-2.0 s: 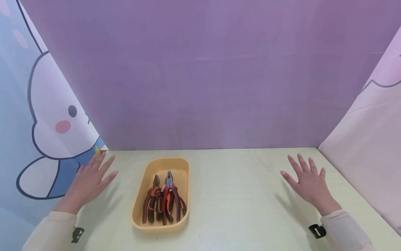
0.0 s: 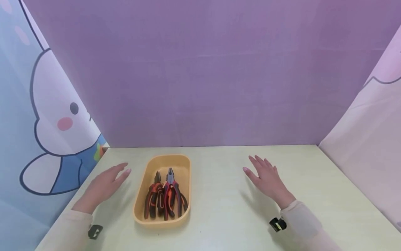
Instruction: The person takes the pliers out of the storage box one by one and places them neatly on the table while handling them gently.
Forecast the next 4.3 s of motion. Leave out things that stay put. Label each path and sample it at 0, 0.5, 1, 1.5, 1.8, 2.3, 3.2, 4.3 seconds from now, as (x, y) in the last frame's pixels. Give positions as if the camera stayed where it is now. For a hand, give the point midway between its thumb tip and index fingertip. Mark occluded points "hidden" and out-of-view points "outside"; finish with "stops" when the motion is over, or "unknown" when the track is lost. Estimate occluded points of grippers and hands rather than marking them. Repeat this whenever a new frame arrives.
left hand: (127, 168) (132, 170) (139, 174) (142, 178) stops
right hand: (246, 163) (232, 165) (214, 170) (203, 173) (199, 174) (188, 175) (167, 185) (152, 194)

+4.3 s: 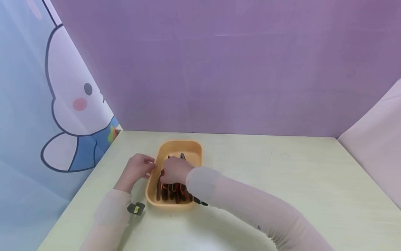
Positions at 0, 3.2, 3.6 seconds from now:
right hand: (165, 179) (167, 188) (162, 188)

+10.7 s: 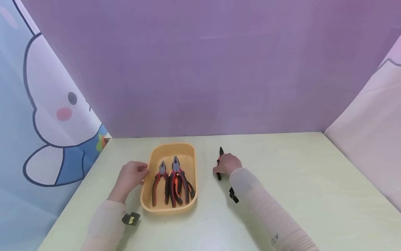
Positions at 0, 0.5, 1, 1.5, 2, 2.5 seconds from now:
right hand: (218, 171) (217, 170) (216, 171) (209, 164) (194, 163) unknown

